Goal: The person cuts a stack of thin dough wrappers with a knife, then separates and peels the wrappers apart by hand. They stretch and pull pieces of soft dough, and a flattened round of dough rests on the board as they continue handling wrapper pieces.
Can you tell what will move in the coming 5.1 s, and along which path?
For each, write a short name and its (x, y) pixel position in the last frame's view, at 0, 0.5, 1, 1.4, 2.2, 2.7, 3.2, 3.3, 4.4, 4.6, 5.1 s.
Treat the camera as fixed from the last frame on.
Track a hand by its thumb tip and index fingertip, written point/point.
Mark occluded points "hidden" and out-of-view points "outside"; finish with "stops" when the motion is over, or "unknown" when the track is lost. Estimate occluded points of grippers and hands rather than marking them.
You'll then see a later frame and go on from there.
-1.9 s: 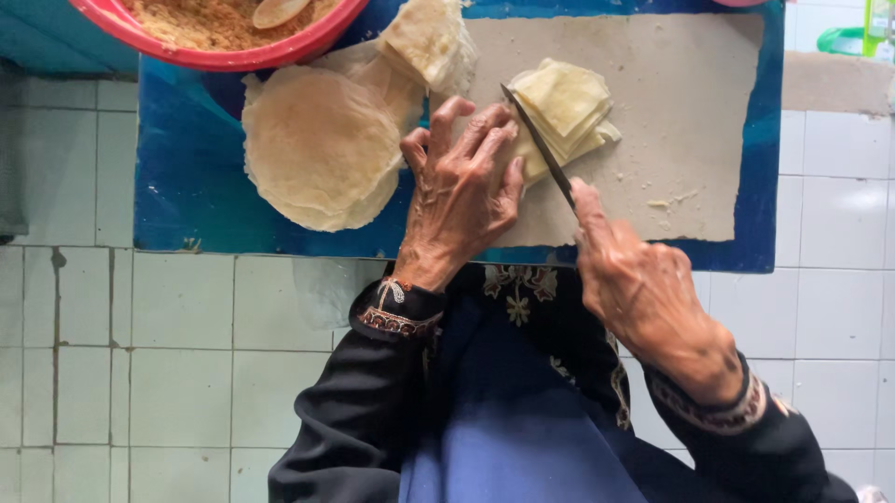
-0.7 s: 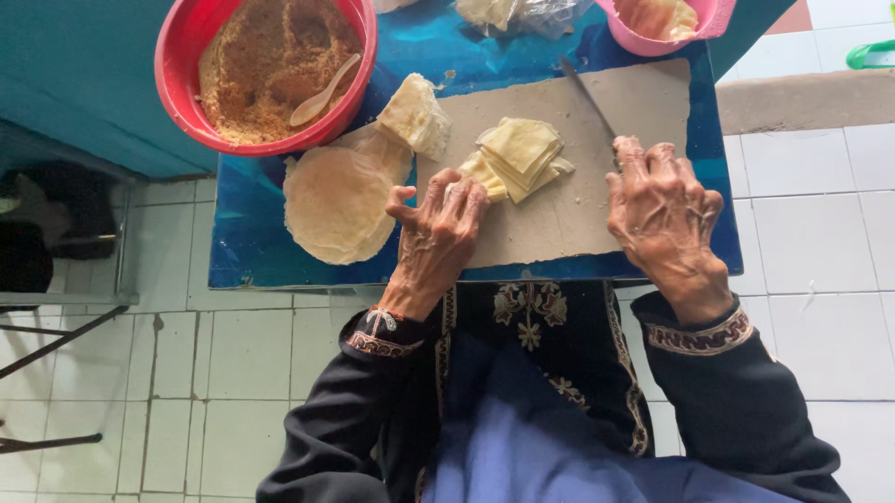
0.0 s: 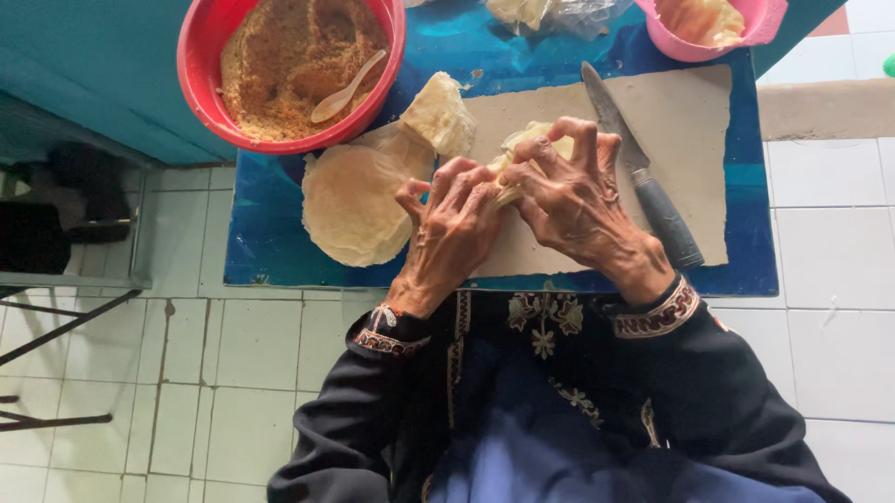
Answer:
kitchen knife with dark handle: (638, 168) (638, 168) (622, 158) (573, 232) (529, 238) (532, 245) (526, 243) (529, 248) (544, 257) (543, 239) (533, 251)
folded stack of cut wrappers: (501, 184) (482, 179) (493, 202) (486, 197) (490, 209) (492, 210) (502, 222) (504, 225) (487, 215) (486, 217) (489, 226)
folded stack of cut wrappers: (537, 142) (526, 167) (521, 191) stops
left hand: (496, 210)/(497, 187) (470, 187)/(464, 171) (480, 237)/(483, 214) (474, 228)/(474, 210) (479, 237)/(480, 217) (485, 234)/(485, 214) (491, 241)/(495, 214) (489, 242)/(495, 217) (476, 237)/(482, 203) (482, 245)/(482, 204) (483, 250)/(482, 219)
right hand: (514, 200)/(502, 178) (537, 226)/(530, 173) (617, 210)/(636, 159) (589, 286)/(593, 228) (562, 311)/(549, 244) (565, 319)/(552, 256) (559, 315)/(547, 251) (566, 323)/(550, 258) (571, 319)/(565, 256) (571, 302)/(563, 238) (570, 310)/(548, 252)

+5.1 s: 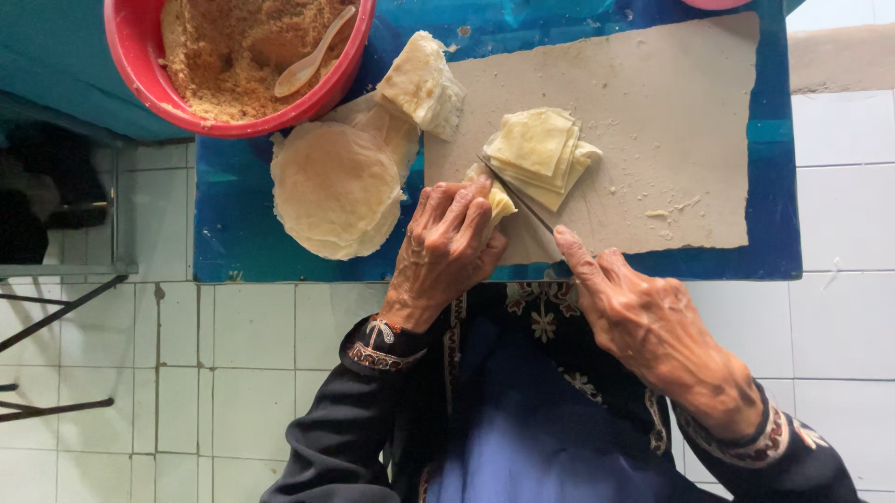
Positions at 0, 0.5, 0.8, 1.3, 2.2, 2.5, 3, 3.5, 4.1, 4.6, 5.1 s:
kitchen knife with dark handle: (545, 225) (551, 244) (566, 258) (560, 237) (538, 231) (562, 253) (623, 202) (529, 223) (520, 223) (513, 221) (524, 245)
folded stack of cut wrappers: (495, 198) (485, 190) (481, 186) (485, 193) (482, 189) (461, 173) (453, 169) (449, 173) (411, 166) (430, 153) (414, 149)
left hand: (488, 225)/(487, 191) (480, 220)/(479, 187) (471, 212)/(471, 178) (480, 223)/(482, 182) (472, 216)/(472, 182) (440, 173)/(438, 176) (430, 168)/(431, 169) (426, 169)/(429, 170) (381, 168)/(386, 166) (401, 154)/(420, 121) (379, 141)/(408, 112)
right hand: (585, 289)/(562, 226) (586, 299)/(569, 237) (595, 308)/(579, 238) (591, 288)/(578, 219) (586, 300)/(560, 237) (596, 317)/(582, 250) (642, 262)/(642, 193) (562, 274)/(553, 207) (564, 275)/(546, 208) (554, 269)/(545, 205) (575, 301)/(561, 236)

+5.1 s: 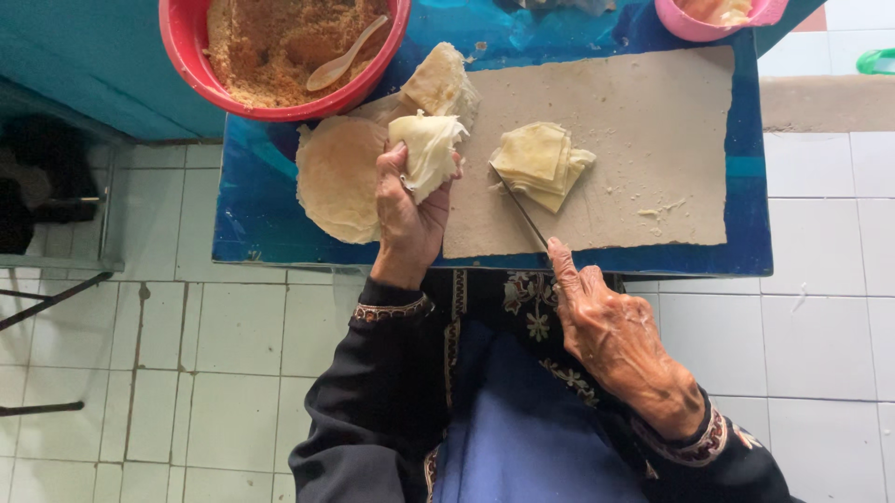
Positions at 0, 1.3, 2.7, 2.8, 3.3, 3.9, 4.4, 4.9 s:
kitchen knife with dark handle: (534, 231) (567, 116) stops
folded stack of cut wrappers: (428, 151) (416, 314) (441, 300) (456, 297) (464, 282) (483, 223) (485, 230) (503, 237)
folded stack of cut wrappers: (541, 163) (533, 163) (540, 169) (539, 169) (572, 178) (532, 240) (538, 233) (517, 219)
left hand: (396, 142)/(424, 118) (398, 309)/(406, 306) (420, 303)/(429, 294) (426, 294)/(438, 287) (460, 292)/(446, 275) (497, 239)/(469, 234) (494, 249)/(471, 248) (524, 267)/(483, 247)
right hand: (569, 299)/(558, 237) (560, 185)/(553, 163) (569, 201)/(569, 182) (570, 195)/(567, 183) (608, 174)/(605, 176) (566, 237)/(564, 239) (556, 233)/(562, 233) (537, 276)/(524, 247)

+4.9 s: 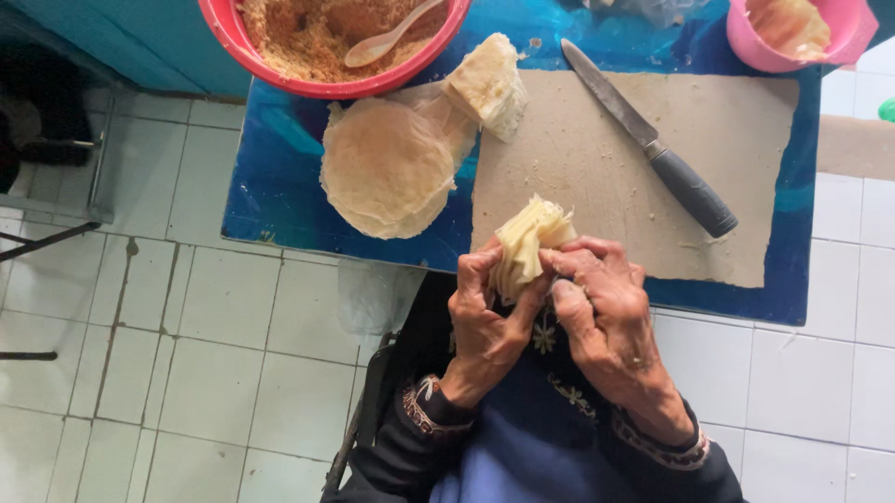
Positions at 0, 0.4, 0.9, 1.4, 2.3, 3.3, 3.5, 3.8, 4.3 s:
folded stack of cut wrappers: (529, 245) (571, 274) (553, 179) (552, 181) (551, 188) (545, 187) (542, 200) (638, 169) (694, 116)
ragged stack of wrapper offcuts: (488, 85) (488, 85) (488, 85) (496, 85) (527, 104) hidden hidden hidden hidden
left hand: (546, 278)/(506, 251) (549, 292)/(545, 266) (548, 203)/(528, 159) (547, 206)/(521, 150) (544, 212)/(527, 161) (515, 197)/(513, 160) (509, 200)/(504, 167) (516, 198)/(505, 160) (538, 216)/(527, 178)
right hand: (560, 290)/(551, 259) (574, 303)/(586, 216) (564, 196)/(553, 152) (519, 87)/(500, 30) (533, 126)/(520, 70) (543, 227)/(535, 126) (536, 240)/(522, 164) (656, 205)/(654, 139) (705, 114)/(715, 83)

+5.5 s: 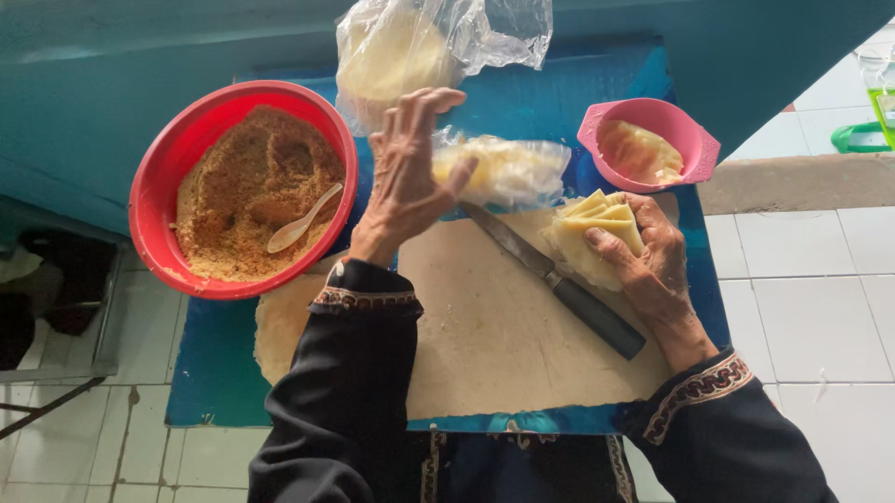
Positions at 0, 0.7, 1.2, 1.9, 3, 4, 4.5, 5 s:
folded stack of cut wrappers: (594, 235) (593, 235) (591, 233) (589, 236) (621, 221) (462, 495) (441, 487) outside
clear plastic bag of wrapper scraps: (501, 170) (465, 267) (459, 274) outside outside (486, 475) outside outside
left hand: (464, 164)/(460, 101) (423, 238)/(403, 158) (420, 224)/(413, 207) outside/(363, 482) outside outside outside (408, 470)/(463, 459)
right hand: (592, 235)/(602, 203) (590, 225)/(597, 199) (586, 223)/(595, 198) (596, 215)/(602, 195) (655, 189)/(649, 157) (502, 488)/(494, 423) (483, 473)/(483, 419) outside/(450, 483)

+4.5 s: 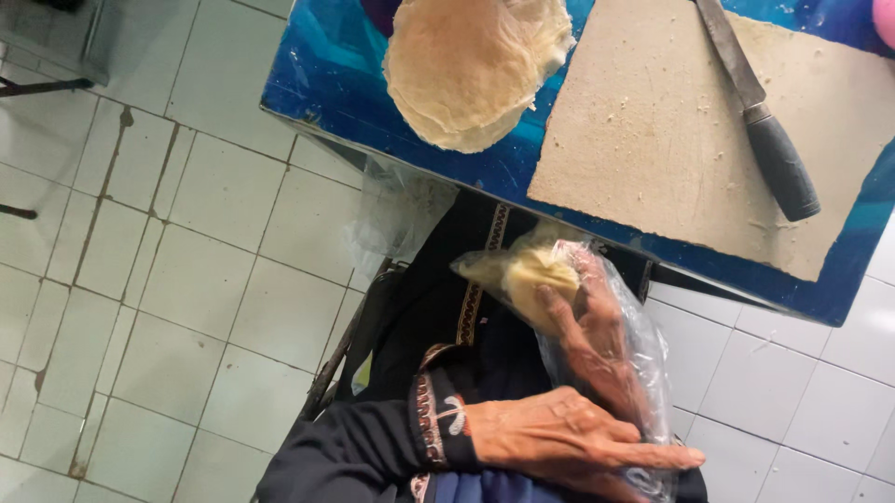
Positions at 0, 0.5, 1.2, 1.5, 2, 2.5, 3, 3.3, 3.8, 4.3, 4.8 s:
kitchen knife with dark handle: (754, 106) (754, 106) (754, 106) (754, 106) (754, 106) (754, 106) (754, 106) (754, 106) (754, 106) (741, 117) (684, 10)
folded stack of cut wrappers: (540, 279) (496, 315) (755, 175) outside outside outside stops
clear plastic bag of wrapper scraps: (580, 328) (547, 328) (727, 224) outside outside outside outside outside outside outside outside
left hand: outside/(687, 450) (471, 266)/(520, 277) (587, 222)/(622, 99) outside outside outside outside outside outside (804, 44)/outside (446, 70)/(402, 8)
right hand: (549, 291)/(565, 245) (521, 345)/(524, 285) (754, 196)/(768, 123) outside outside (794, 75)/(789, 15) outside outside (792, 100)/(771, 58) (742, 163)/(744, 127) (678, 85)/(697, 17)

